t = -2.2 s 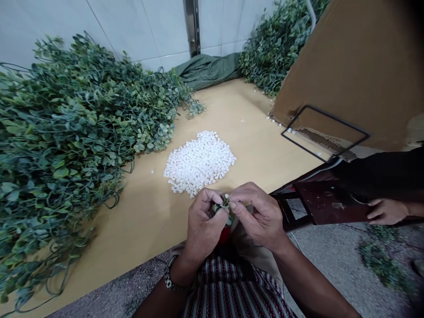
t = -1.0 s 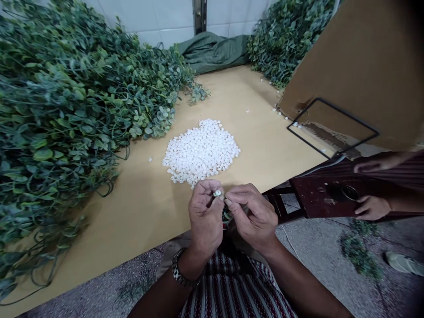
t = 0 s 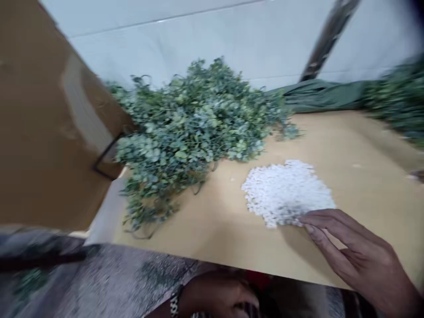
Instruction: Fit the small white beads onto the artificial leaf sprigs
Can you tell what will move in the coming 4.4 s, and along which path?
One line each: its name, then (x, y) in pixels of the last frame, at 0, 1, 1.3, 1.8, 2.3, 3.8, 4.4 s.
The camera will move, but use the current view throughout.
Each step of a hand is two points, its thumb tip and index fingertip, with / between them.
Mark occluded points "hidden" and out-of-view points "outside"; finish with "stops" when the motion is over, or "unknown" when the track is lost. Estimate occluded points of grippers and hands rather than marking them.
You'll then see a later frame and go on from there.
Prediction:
green leaf sprig: hidden (228, 203) (258, 214) (274, 251) (299, 274) (276, 239) (293, 251)
right hand: (308, 231)/(300, 223) (238, 223)/(240, 230) (274, 249)/(274, 256) (281, 292)/(276, 288) (307, 285)/(319, 294) (310, 225)/(304, 230) (325, 257)/(321, 261)

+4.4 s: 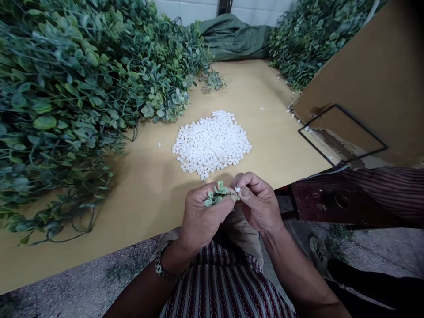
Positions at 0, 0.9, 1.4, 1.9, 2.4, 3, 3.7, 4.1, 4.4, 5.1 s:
green leaf sprig: (219, 194) (223, 198) (222, 195) (222, 193) (225, 194) stops
right hand: (238, 188)/(239, 192) (241, 193)/(241, 197) (241, 195)/(244, 198) (243, 192)/(247, 189) (243, 194)/(246, 194) (242, 196)/(243, 195) stops

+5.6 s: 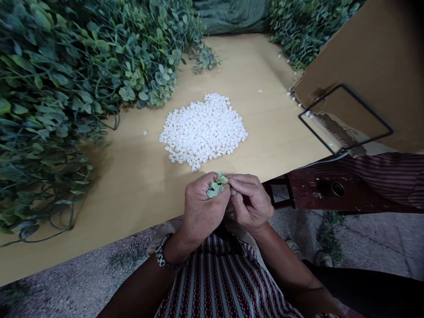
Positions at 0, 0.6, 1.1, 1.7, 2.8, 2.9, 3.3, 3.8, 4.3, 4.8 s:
left hand: (227, 186)/(221, 200) (234, 186)/(230, 199) (224, 182)/(226, 188) (225, 181)/(228, 188) (230, 176)/(232, 182) (228, 176)/(231, 183) stops
right hand: (232, 190)/(229, 184) (236, 185)/(232, 186) (241, 151)/(235, 153) (232, 151)/(230, 155) (237, 172)/(241, 176) (237, 172)/(241, 176) (237, 172)/(239, 176) (238, 172)/(239, 176) (237, 174)/(236, 177) (235, 176)/(232, 177)

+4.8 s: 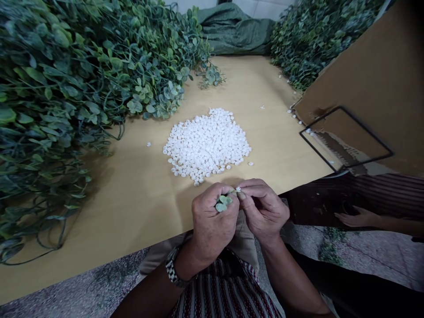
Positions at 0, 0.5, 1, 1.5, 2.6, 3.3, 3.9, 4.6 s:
green leaf sprig: (225, 201) (225, 199) (226, 197) (234, 208) (232, 209) (234, 215) (236, 214) (236, 211)
small white bead: (238, 189) (238, 190) (237, 187) hidden (246, 203) (247, 214) (248, 212) (246, 208)
small white bead: (251, 163) (251, 163) (251, 163) (251, 163) (251, 164) (246, 196) stops
left hand: (230, 194)/(237, 203) (231, 194)/(239, 201) (236, 194)/(239, 201) (248, 213)/(245, 189) (239, 198)/(237, 203) (239, 199)/(238, 204) (238, 199)/(238, 206) (235, 197)/(238, 205)
right hand: (240, 193)/(237, 195) (239, 196)/(237, 195) (243, 193)/(239, 192) (241, 207)/(236, 213) (256, 167)/(255, 173) (245, 198)/(250, 203) (245, 199)/(249, 203) (244, 200)/(244, 203)

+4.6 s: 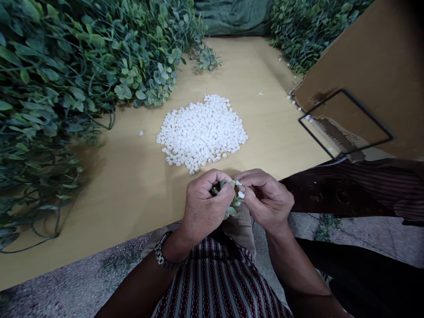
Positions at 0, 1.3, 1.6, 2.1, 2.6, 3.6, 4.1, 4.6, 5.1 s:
green leaf sprig: hidden hidden hidden (83, 212) (106, 195) (125, 189) (156, 181) (160, 215) (183, 206)
dark green leaf sprig: hidden hidden hidden (63, 220) (90, 212) (37, 208) (87, 196) (93, 193) (93, 193)
right hand: (239, 187)/(239, 189) (161, 192)/(151, 196) (68, 205)/(70, 213) (114, 196)/(112, 208) (124, 196)/(129, 203) (164, 177)/(152, 183) (190, 180)/(177, 184) (194, 216)/(182, 218) (199, 240)/(187, 234)

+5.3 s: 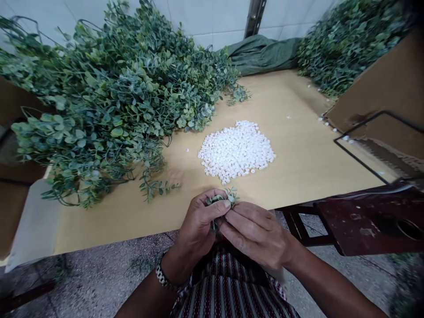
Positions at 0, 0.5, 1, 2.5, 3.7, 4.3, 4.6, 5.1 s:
green leaf sprig: (223, 202) (203, 204) (202, 199) (242, 199) (249, 198) stops
small white bead: hidden hidden (235, 186) (265, 192) (263, 195) (261, 194) (260, 193) hidden
left hand: (236, 205)/(226, 201) (213, 191)/(209, 195) (214, 188)/(208, 188) (249, 200)/(245, 209) (250, 200)/(246, 211) (247, 198)/(250, 210) stops
right hand: (236, 239)/(220, 229) (230, 211)/(217, 212) (241, 186)/(238, 189) (262, 195)/(267, 193) (263, 198)/(269, 199) (259, 196)/(264, 199) stops

